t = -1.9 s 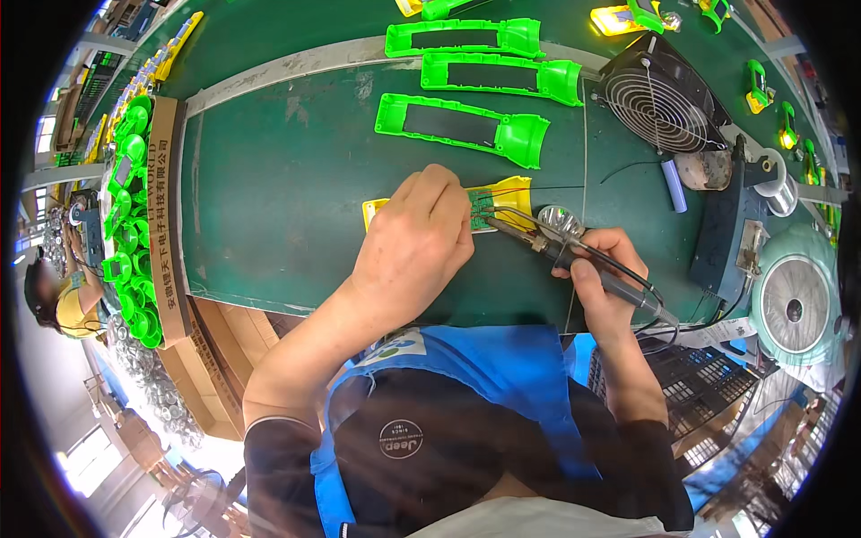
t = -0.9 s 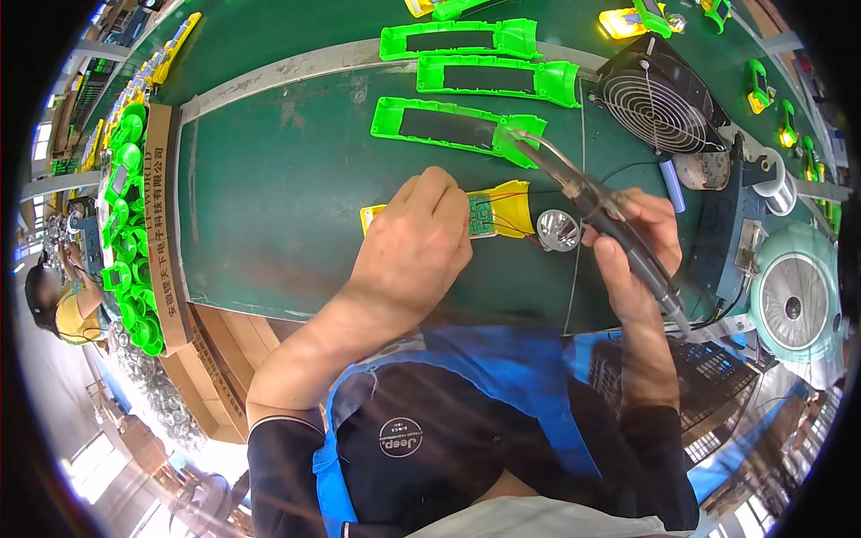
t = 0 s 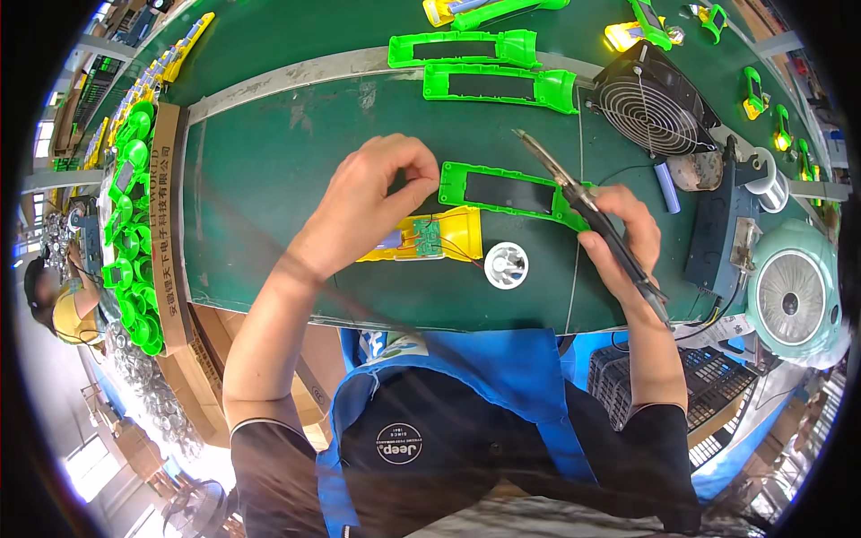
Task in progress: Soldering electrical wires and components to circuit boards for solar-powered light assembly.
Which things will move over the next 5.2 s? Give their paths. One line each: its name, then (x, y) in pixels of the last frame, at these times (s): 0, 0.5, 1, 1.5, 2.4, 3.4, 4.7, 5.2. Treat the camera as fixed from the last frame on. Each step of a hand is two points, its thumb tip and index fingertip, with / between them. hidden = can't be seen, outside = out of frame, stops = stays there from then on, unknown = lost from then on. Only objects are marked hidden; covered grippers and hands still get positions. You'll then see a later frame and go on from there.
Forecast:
soldering iron: (592, 215) (576, 206) (570, 209) (591, 212) (616, 220) (614, 217) (594, 237) (616, 231)
green cover with solar panel: (518, 196) (513, 200) (513, 200) (513, 200) (516, 195) (486, 201) (487, 207) (479, 201)
left hand: (424, 186)/(423, 182) (444, 187)/(446, 185) (445, 183)/(448, 182) (447, 181)/(449, 182) (443, 190)/(447, 187) (482, 218)/(488, 214) (486, 211)/(485, 216) (405, 244)/(369, 177)
right hand: (575, 226)/(594, 199) (568, 194)/(567, 194) (560, 200)/(563, 195) (601, 209)/(596, 200) (633, 217)/(629, 206) (618, 202)/(610, 201) (591, 251)/(596, 218) (632, 243)/(625, 220)

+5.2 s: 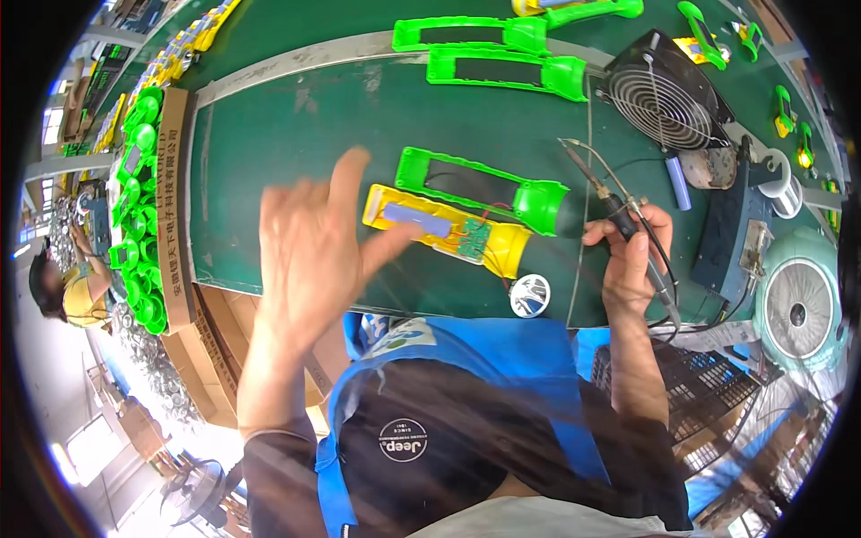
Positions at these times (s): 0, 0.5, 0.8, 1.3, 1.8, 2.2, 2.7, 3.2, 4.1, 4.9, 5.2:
soldering iron: (624, 222) (623, 222) (606, 241) (585, 238) (588, 246) (620, 194) (577, 104) (629, 192) (604, 195) (722, 286) (620, 246)
green cover with solar panel: (480, 188) (480, 188) (480, 188) (480, 188) (480, 188) (480, 188) (493, 192) (335, 57) outside stops
green cover with solar panel: (507, 71) (507, 71) (507, 71) (507, 71) (507, 71) (507, 71) (504, 67) (560, 164) (535, 171) (469, 132) (469, 132)
yellow flashlight body with circuit board: (447, 229) (447, 229) (460, 243) (464, 239) (464, 244) (462, 239) (456, 230) (340, 82) outside stops
yellow flashlight body with circuit board: hidden hidden hidden hidden hidden hidden outside outside outside (455, 190) (472, 189)
left hand: (402, 229)/(364, 160) (402, 254)/(410, 248) (447, 253)/(458, 249) (444, 238)/(447, 240) (444, 241)/(448, 242) (444, 238)/(448, 242) (440, 183)/(446, 157) (317, 122)/(277, 92) (248, 11)/outside (429, 218)/(472, 196) (466, 210)/(476, 202)
right hand: (641, 236)/(634, 211) (641, 227)/(632, 205) (622, 233)/(613, 221) (576, 229)/(578, 220) (594, 241)/(590, 224) (625, 202)/(624, 175) (555, 99)/(564, 68) (611, 198)/(629, 171) (584, 206)/(604, 176) (707, 312)/(738, 300) (636, 247)/(629, 232)

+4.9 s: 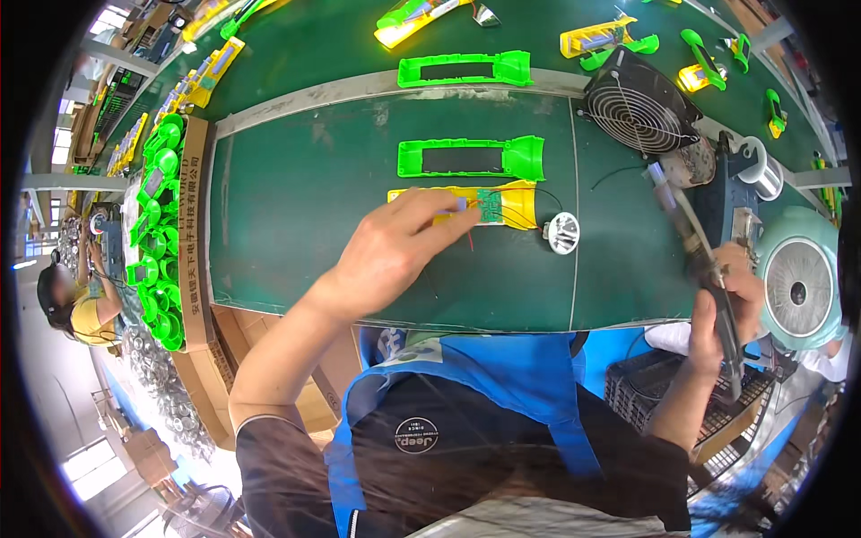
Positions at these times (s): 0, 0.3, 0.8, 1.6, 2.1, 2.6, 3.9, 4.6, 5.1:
soldering iron: (705, 266) (611, 249) (579, 251) (583, 243) (593, 196) (549, 170) (564, 212) (607, 216) (610, 213)
green cover with solar panel: (470, 159) (470, 159) (470, 159) (470, 159) (470, 159) (471, 157) (506, 201) stops
yellow flashlight body with circuit board: (464, 206) (477, 207) (476, 205) (476, 208) (460, 215) (442, 232) stops
left hand: (442, 235)/(478, 212) (473, 228)/(481, 220) (467, 216)/(469, 208) (467, 215)/(468, 209) (450, 220)/(451, 212) (502, 202)/(504, 200) (447, 191)/(446, 189) (444, 191)/(444, 190) (451, 196)/(454, 189)
right hand: (694, 291)/(723, 276) (625, 248)/(619, 236) (578, 248)/(585, 242) (589, 246)/(596, 234) (589, 203)/(601, 180) (517, 164)/(525, 138) (555, 202)/(559, 197) (612, 213)/(611, 203) (617, 211)/(617, 199)

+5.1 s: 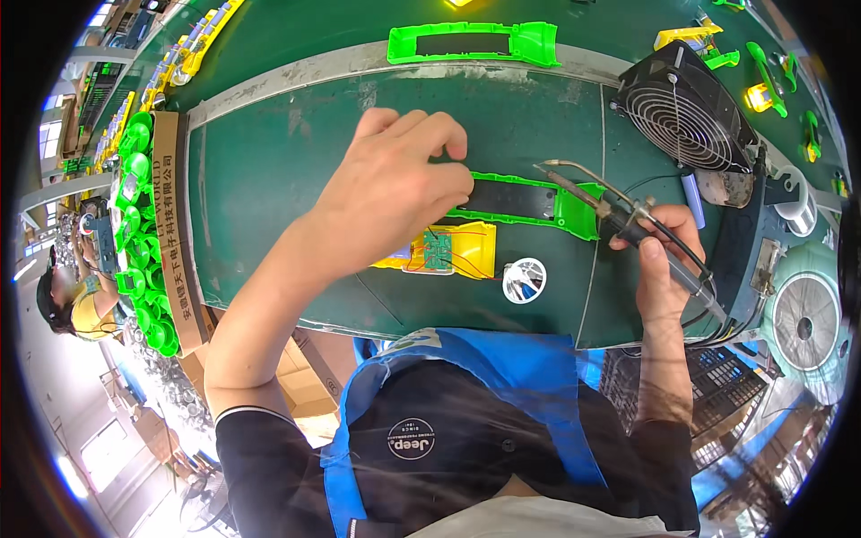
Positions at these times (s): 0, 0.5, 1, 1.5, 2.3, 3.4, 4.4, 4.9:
soldering iron: (635, 235) (581, 183) (621, 224) (615, 223) (611, 238) (621, 226) (598, 272) (635, 176)
green cover with solar panel: (519, 202) (492, 197) (479, 205) stops
yellow flashlight body with circuit board: (428, 250) (428, 250) (428, 250) (428, 250) (428, 250) (464, 270) stops
left hand: (451, 202)/(455, 196) (503, 230)/(512, 225) (483, 217)/(491, 215) (487, 217)/(491, 217) (489, 214)/(491, 216) (449, 269)/(451, 270) (452, 270)/(457, 271) (452, 262)/(463, 251)
right hand: (645, 238)/(645, 216) (588, 177)/(579, 156) (620, 210)/(617, 206) (606, 217)/(610, 210) (603, 249)/(608, 213) (634, 227)/(624, 206) (606, 260)/(598, 247) (624, 168)/(621, 143)

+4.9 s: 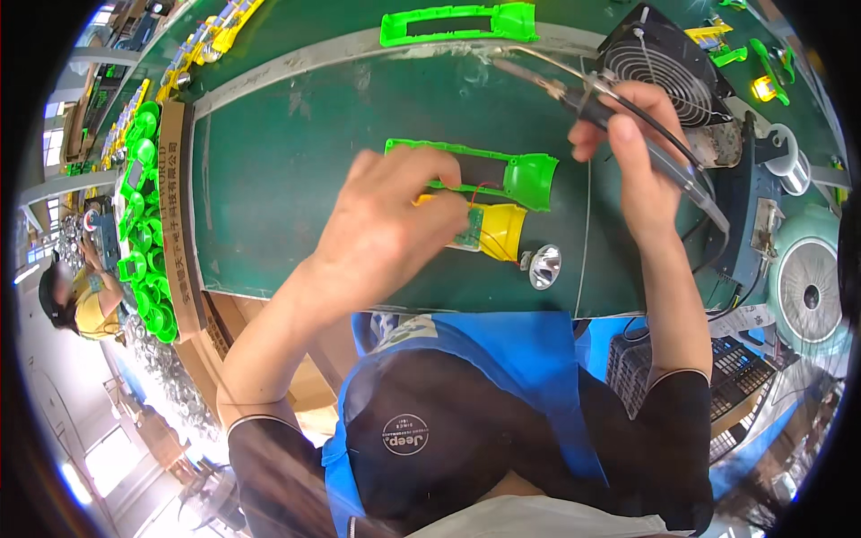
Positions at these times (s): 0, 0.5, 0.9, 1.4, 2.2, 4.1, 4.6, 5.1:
soldering iron: (619, 128) (531, 46) (612, 151) (599, 158) (644, 164) (591, 220) (614, 178) (615, 134)
green cover with solar panel: (474, 171) (455, 238) (295, 19) outside stops
green cover with solar panel: (457, 24) (450, 23) (539, 144) (531, 150) (461, 107) stops
yellow flashlight body with circuit board: (460, 225) (456, 207) (327, 34) outside stops
yellow flashlight body with circuit board: (235, 23) (235, 23) (235, 23) (235, 23) (389, 222) (467, 171) (475, 172) (417, 212)
left hand: (445, 225)/(455, 211) (412, 252)/(408, 220) (310, 62)/(279, 42) (265, 3)/outside (418, 246)/(398, 165) (462, 185)/(466, 177) (462, 182)/(466, 174) (466, 192)/(476, 186)
right hand: (606, 118)/(603, 100) (488, 35)/(495, 8) (600, 151)/(610, 127) (573, 167)/(594, 138) (601, 163)/(633, 121) (594, 231)/(603, 214) (608, 184)/(626, 161) (610, 140)/(621, 110)

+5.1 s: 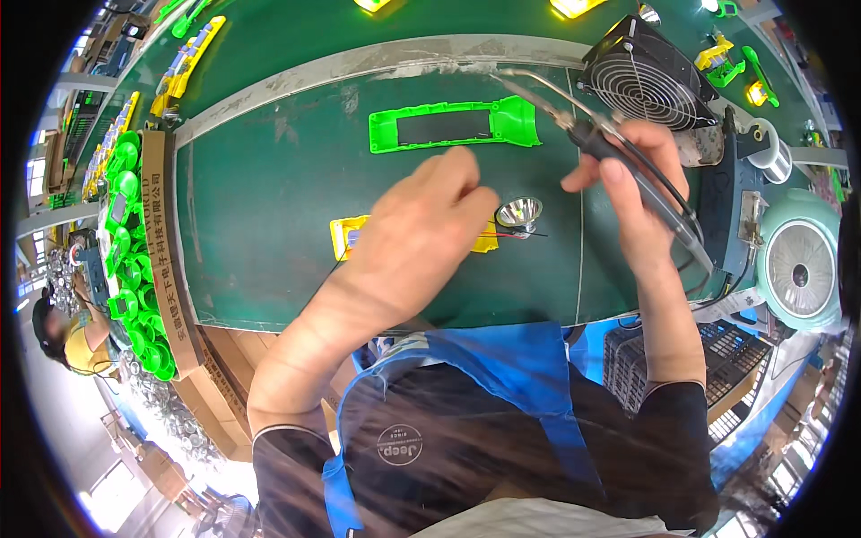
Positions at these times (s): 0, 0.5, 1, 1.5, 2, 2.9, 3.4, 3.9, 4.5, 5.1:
soldering iron: (608, 155) (529, 139) (588, 186) (581, 193) (578, 198) (619, 201) (624, 202) (561, 159) (605, 197) (622, 214)
green cover with solar panel: (453, 125) (454, 134) (510, 189) (512, 195) (512, 195) (512, 195) (521, 192) (479, 196) (473, 202) (469, 207)
left hand: (466, 218)/(476, 213) (532, 223)/(523, 215) (428, 197)/(428, 194) (448, 193)/(450, 189) (447, 195)/(448, 193) (445, 191)/(446, 192) (444, 208)/(451, 192) (493, 255)/(509, 235) (476, 211)/(482, 210) (477, 211)/(476, 213)
right hand: (605, 163)/(612, 131) (499, 134)/(506, 111) (572, 198)/(584, 167) (573, 176)/(575, 179) (571, 186)/(571, 183) (628, 197)/(621, 185) (631, 198)/(625, 186) (566, 154)/(555, 138) (601, 186)/(598, 184) (623, 205)/(620, 199)

